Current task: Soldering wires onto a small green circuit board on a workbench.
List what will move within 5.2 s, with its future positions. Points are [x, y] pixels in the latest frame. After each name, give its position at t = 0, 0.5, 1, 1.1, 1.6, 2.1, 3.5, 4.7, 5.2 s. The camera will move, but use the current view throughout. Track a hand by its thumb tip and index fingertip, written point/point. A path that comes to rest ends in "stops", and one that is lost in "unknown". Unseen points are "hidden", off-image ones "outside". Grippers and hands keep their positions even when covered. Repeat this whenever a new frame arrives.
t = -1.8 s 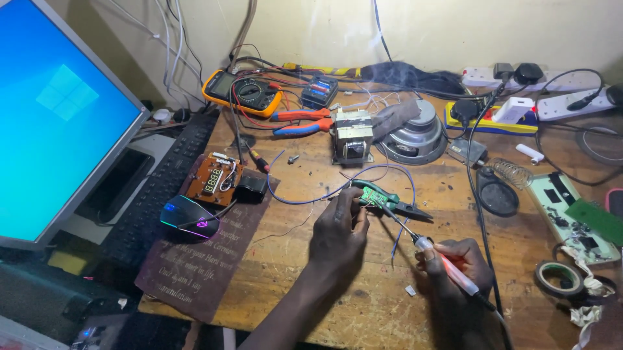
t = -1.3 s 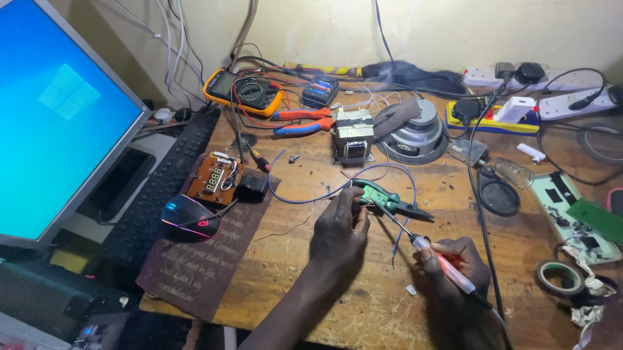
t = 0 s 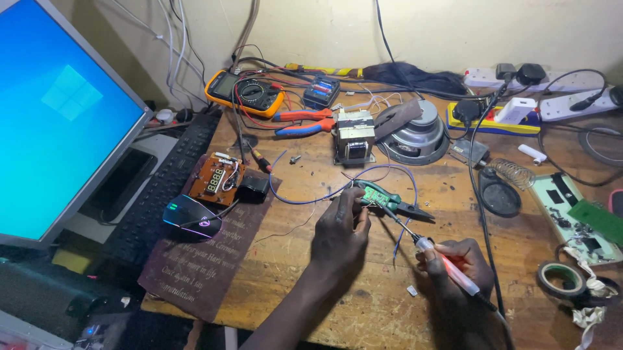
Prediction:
soldering iron with translucent handle: [440, 260] [443, 258] [444, 258] [444, 258] [445, 258] [445, 257] [448, 256] [573, 219] [547, 204]
left hand: [365, 216]/[366, 196] [365, 215]/[366, 196] [366, 214]/[367, 196] [365, 214]/[366, 196] [365, 212]/[367, 195] [366, 215]/[366, 194] [367, 213]/[369, 193] [367, 214]/[370, 204] [365, 215]/[371, 212]
right hand: [428, 250]/[436, 254] [432, 251]/[441, 253] [433, 251]/[440, 252] [433, 251]/[440, 252] [434, 251]/[442, 253] [432, 251]/[442, 251] [438, 248]/[444, 249] [563, 205]/[574, 209] [519, 199]/[544, 203]

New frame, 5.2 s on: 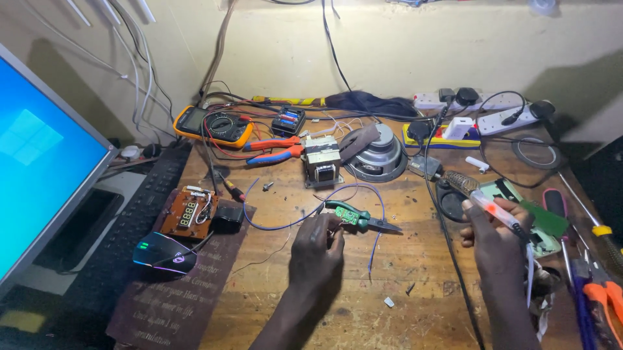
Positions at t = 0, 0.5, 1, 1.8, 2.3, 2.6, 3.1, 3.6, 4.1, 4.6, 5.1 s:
small green circuit board with wires: [347, 215] [362, 205] [367, 201] [364, 217] [358, 217] [361, 222] [362, 218] [362, 221] [363, 219] [368, 212] [365, 219]
left hand: [338, 233]/[343, 230] [351, 218]/[352, 220] [341, 219]/[332, 209] [351, 214]/[351, 221] [343, 211]/[341, 219] [344, 216]/[343, 219] [353, 223]/[348, 204] [349, 204]/[351, 202] [352, 202]/[352, 204] [355, 214]/[353, 203] [354, 217]/[355, 209]
right hand: [468, 205]/[488, 207] [368, 218]/[366, 217] [363, 213]/[358, 219] [376, 214]/[371, 213] [376, 220]/[368, 224] [380, 222]/[373, 224] [379, 220]/[375, 221] [374, 221]/[371, 222] [377, 219]/[374, 219] [384, 213]/[378, 215] [372, 213]/[376, 220]

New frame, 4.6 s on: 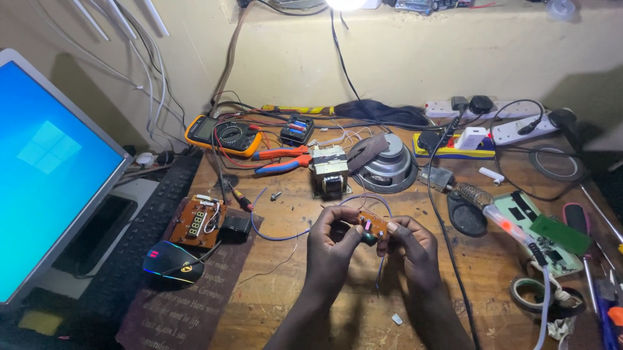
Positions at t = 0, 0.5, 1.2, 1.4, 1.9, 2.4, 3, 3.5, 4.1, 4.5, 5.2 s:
small green circuit board with wires: [374, 226] [371, 232] [371, 231] [372, 230] [364, 225] [363, 226] [358, 228] [356, 230] stops
left hand: [360, 227]/[358, 216] [359, 231]/[360, 223] [362, 234]/[362, 229] [360, 231]/[358, 227] [350, 227]/[349, 216] [345, 221]/[353, 215] [346, 220]/[351, 220] [350, 220]/[342, 208] [341, 225]/[352, 214] [349, 227]/[351, 214] [346, 232]/[334, 206]
right hand: [391, 226]/[384, 228] [378, 226]/[382, 233] [378, 224]/[384, 234] [387, 221]/[383, 232] [390, 226]/[377, 220] [377, 233]/[375, 227] [372, 236]/[371, 231] [369, 240]/[363, 232] [370, 231]/[374, 214] [363, 235]/[365, 218] [359, 240]/[362, 222]

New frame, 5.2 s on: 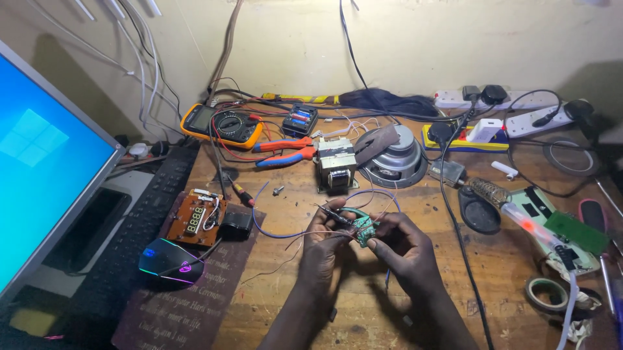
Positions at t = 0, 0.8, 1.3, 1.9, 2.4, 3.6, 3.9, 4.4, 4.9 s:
soldering iron with translucent handle: [524, 223] [524, 223] [524, 223] [524, 223] [524, 223] [560, 238] [594, 262] [444, 234] [406, 231]
small green circuit board with wires: [364, 229] [369, 231] [374, 229] [380, 230] [380, 230] [377, 229] stops
left hand: [357, 232]/[344, 203] [350, 219]/[344, 215] [349, 216]/[345, 214] [360, 226]/[361, 219] [364, 228]/[362, 220] [363, 227]/[360, 218] [361, 227]/[358, 216] stops
right hand: [371, 241]/[373, 221] [377, 239]/[375, 217] [386, 232]/[383, 213] [390, 230]/[386, 215] [391, 231]/[388, 215] [572, 235]/[566, 229] [619, 260]/[609, 269] [445, 241]/[445, 230] [401, 239]/[400, 221]

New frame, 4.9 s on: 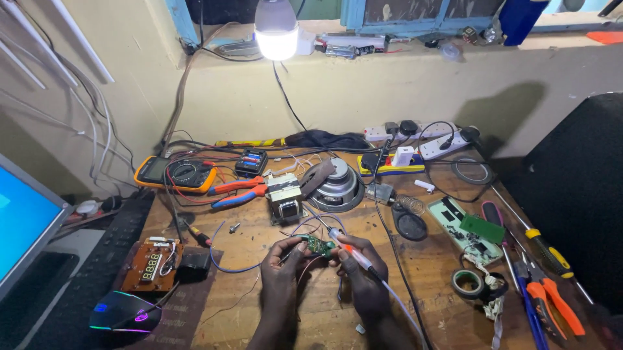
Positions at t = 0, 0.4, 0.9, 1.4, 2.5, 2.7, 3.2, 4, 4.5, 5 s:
soldering iron with translucent handle: [346, 246] [349, 245] [355, 251] [366, 280] [364, 287] [364, 288] [367, 286] [372, 284] [369, 288] [358, 298]
right hand: [341, 253]/[339, 237] [345, 252]/[342, 238] [352, 255]/[352, 249] [365, 282]/[366, 280] [361, 292]/[361, 291] [361, 294]/[360, 293] [365, 291]/[364, 290] [369, 290]/[368, 288] [366, 294]/[366, 293] [352, 304]/[353, 305]

